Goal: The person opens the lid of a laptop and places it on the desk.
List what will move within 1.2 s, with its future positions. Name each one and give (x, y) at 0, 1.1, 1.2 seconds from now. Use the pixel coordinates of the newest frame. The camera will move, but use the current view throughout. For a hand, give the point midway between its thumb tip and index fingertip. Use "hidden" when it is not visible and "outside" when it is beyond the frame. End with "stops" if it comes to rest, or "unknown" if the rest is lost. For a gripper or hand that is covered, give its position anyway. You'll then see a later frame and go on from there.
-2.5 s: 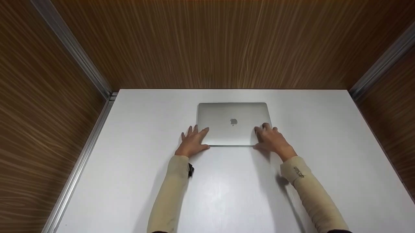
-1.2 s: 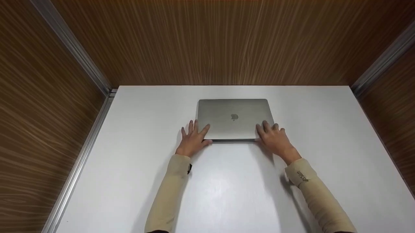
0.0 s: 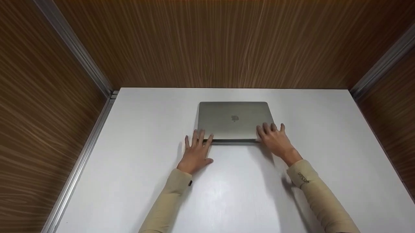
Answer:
left hand: (216, 146) (219, 165) unknown

